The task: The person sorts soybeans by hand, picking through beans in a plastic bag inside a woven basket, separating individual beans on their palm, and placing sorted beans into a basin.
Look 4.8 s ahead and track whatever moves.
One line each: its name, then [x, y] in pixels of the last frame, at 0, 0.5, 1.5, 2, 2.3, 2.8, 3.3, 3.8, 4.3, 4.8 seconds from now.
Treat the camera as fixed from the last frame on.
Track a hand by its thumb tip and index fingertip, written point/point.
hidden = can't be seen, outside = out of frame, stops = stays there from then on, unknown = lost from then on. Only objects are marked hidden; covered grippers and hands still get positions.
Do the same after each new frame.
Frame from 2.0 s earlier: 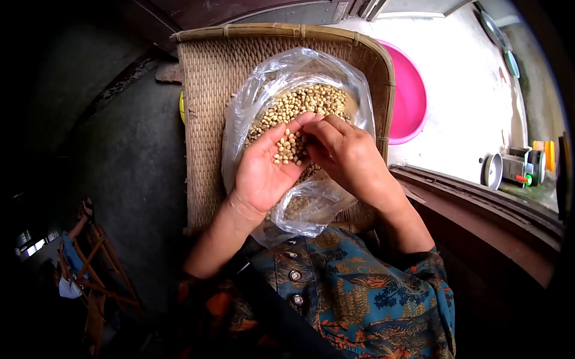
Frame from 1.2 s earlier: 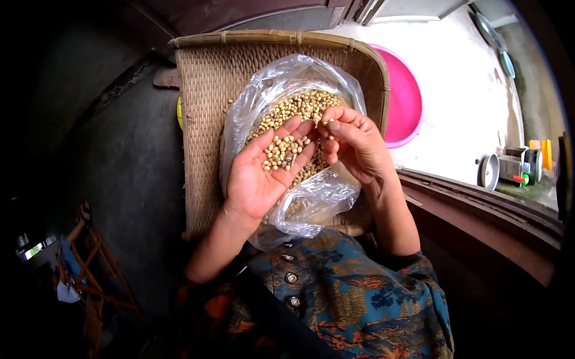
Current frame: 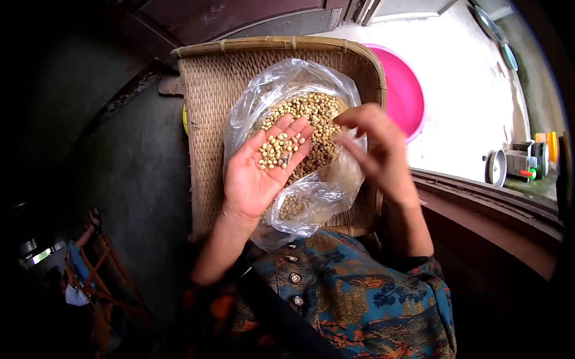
handful of soybeans: [279, 150] [277, 153] [279, 152] [283, 157] [280, 156] [283, 155] [279, 162] [278, 160] [270, 159] [275, 153]
left hand: [260, 132]/[289, 117] [262, 134]/[289, 119] [263, 131]/[294, 119] [267, 135]/[296, 125] [265, 136]/[295, 125] [267, 133]/[298, 124] [261, 139]/[282, 133] [266, 141]/[287, 134] [255, 135]/[273, 124] [254, 131]/[287, 123]
right hand: [337, 139]/[338, 122] [304, 152]/[302, 132] [403, 96]/[404, 83] [313, 149]/[311, 137] [311, 149]/[311, 138] [333, 138]/[326, 124] [291, 155]/[281, 142] [290, 148]/[280, 134] [312, 94]/[269, 109] [456, 76]/[408, 54]

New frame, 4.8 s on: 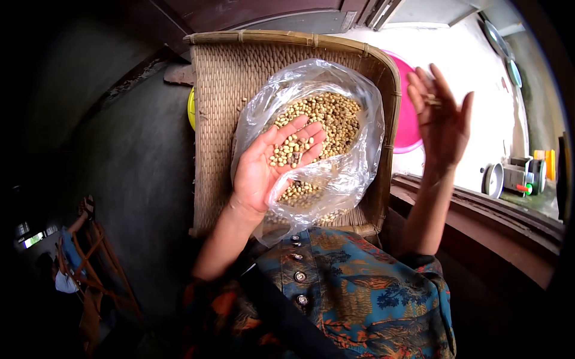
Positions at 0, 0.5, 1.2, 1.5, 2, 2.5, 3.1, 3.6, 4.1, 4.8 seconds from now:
handful of soybeans: [291, 151] [294, 151] [292, 152] [295, 156] [292, 160] [291, 155] [289, 155] [287, 155] [287, 152] [291, 164]
right hand: [472, 93]/[431, 67] [317, 154]/[319, 135] [409, 109]/[413, 94] [317, 154]/[310, 138] [307, 147]/[298, 138] [305, 137]/[302, 131] [365, 91]/[310, 101] [390, 144]/[388, 133] [331, 194]/[323, 183] [310, 159]/[301, 143]

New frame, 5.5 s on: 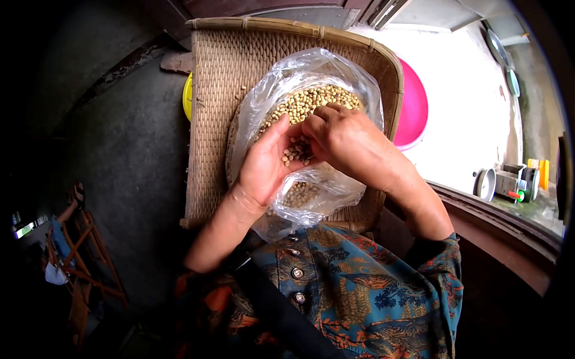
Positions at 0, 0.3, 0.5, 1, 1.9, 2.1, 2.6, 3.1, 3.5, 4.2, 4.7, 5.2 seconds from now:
handful of soybeans: [296, 153] [298, 153] [299, 146] [296, 141] [294, 148] [293, 142] [296, 149] [290, 137] [293, 130] [294, 126] [290, 126] [289, 124]
left hand: [280, 117]/[312, 124] [284, 118]/[318, 126] [284, 110]/[322, 116] [276, 104]/[321, 104] [273, 107]/[311, 114] [275, 103]/[321, 107] [271, 105]/[308, 106] [263, 95]/[316, 99] [264, 92]/[315, 88] [258, 90]/[310, 83] [255, 94]/[306, 80] [260, 99]/[304, 81]
right hand: [317, 143]/[318, 132] [319, 142]/[318, 132] [348, 107]/[345, 99] [356, 124]/[353, 106] [314, 142]/[311, 130] [375, 91]/[372, 82] [311, 144]/[296, 125] [422, 95]/[424, 84] [309, 148]/[315, 136] [358, 141]/[358, 128] [299, 151]/[300, 133] [294, 146]/[294, 132]

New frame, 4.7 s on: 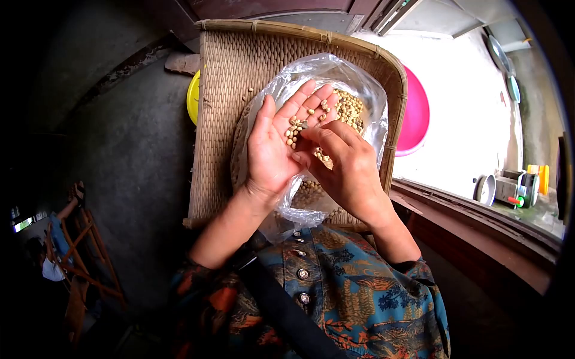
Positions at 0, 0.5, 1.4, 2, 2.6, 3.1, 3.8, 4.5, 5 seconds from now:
handful of soybeans: [298, 127] [297, 125] [311, 126] [316, 124] [318, 125] [315, 128] [314, 128] [317, 125] [322, 128]
left hand: [265, 95]/[315, 84] [270, 101]/[312, 85] [276, 98]/[321, 91] [266, 92]/[328, 88] [267, 93]/[331, 89] [273, 97]/[337, 95] [277, 98]/[331, 97] stops
right hand: [307, 153]/[308, 134] [302, 148]/[302, 133] [343, 140]/[342, 125] [353, 131]/[354, 118] [354, 133]/[360, 122] [318, 149]/[319, 133] [336, 139]/[336, 123] [441, 122]/[399, 101] [445, 125]/[398, 100]

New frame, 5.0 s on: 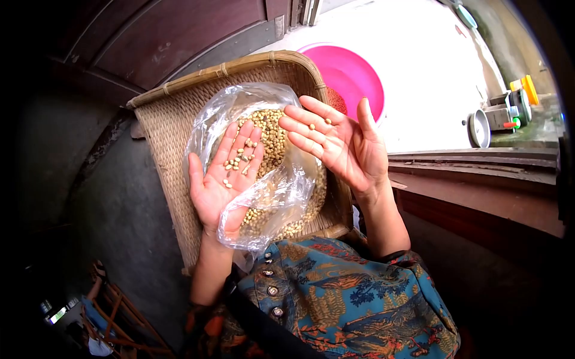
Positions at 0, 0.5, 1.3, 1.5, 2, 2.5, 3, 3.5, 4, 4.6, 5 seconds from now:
clear plastic bag of soybeans: [258, 169] [258, 169] [258, 169] [254, 166] [254, 182] [252, 182] [262, 175] [222, 208] [252, 198] [259, 181] [253, 185]
handful of soybeans: [241, 160] [241, 160] [239, 162] [212, 160] hidden hidden hidden hidden hidden hidden hidden
left hand: [190, 151]/[237, 124] [191, 151]/[239, 123] [189, 152]/[238, 124] [165, 152]/[205, 119] [182, 83]/[201, 80] [186, 142]/[186, 115] [197, 161]/[203, 161] [116, 217]/[125, 215] [173, 234]/[174, 233] [213, 164]/[201, 134] [193, 188]/[191, 164]
right hand: [366, 95]/[301, 98] [371, 94]/[306, 95] [298, 132]/[294, 114] [270, 170]/[278, 161] [297, 198]/[310, 195] [303, 169]/[307, 163] [288, 223]/[282, 218] [316, 185]/[309, 194] [345, 190]/[338, 183] [307, 136]/[288, 111] [299, 145]/[282, 134]

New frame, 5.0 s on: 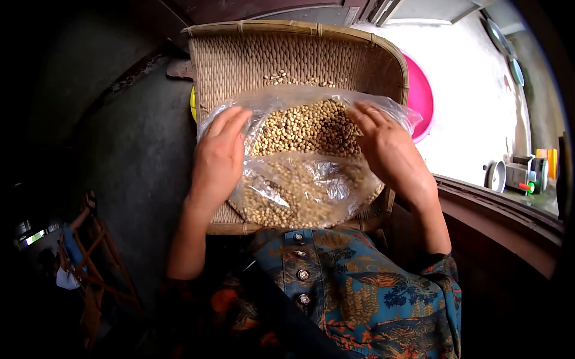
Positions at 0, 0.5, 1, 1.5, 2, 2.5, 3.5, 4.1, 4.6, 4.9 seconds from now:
clear plastic bag of soybeans: [305, 156] [307, 147] [322, 139] [306, 155] [310, 170] [315, 170] [329, 173] stops
handful of soybeans: hidden hidden [298, 161] [267, 148] [251, 134] [274, 105] [313, 122] [329, 130] [328, 132] [303, 117]
left hand: [241, 139]/[249, 113] [309, 120]/[302, 109] [307, 142]/[313, 151] [266, 128]/[279, 134] [243, 100]/[261, 121] [261, 80]/[287, 65] [297, 90]/[334, 84] [319, 97]/[347, 93] [318, 99]/[350, 94] [283, 89]/[316, 75]
right hand: [369, 132]/[356, 116] [333, 208]/[329, 203] [373, 141]/[383, 116] [345, 119]/[340, 112] [348, 166]/[346, 159] [305, 214]/[298, 203] [395, 79]/[372, 76] [365, 90]/[336, 80] [364, 91]/[336, 81] [368, 90]/[344, 80]

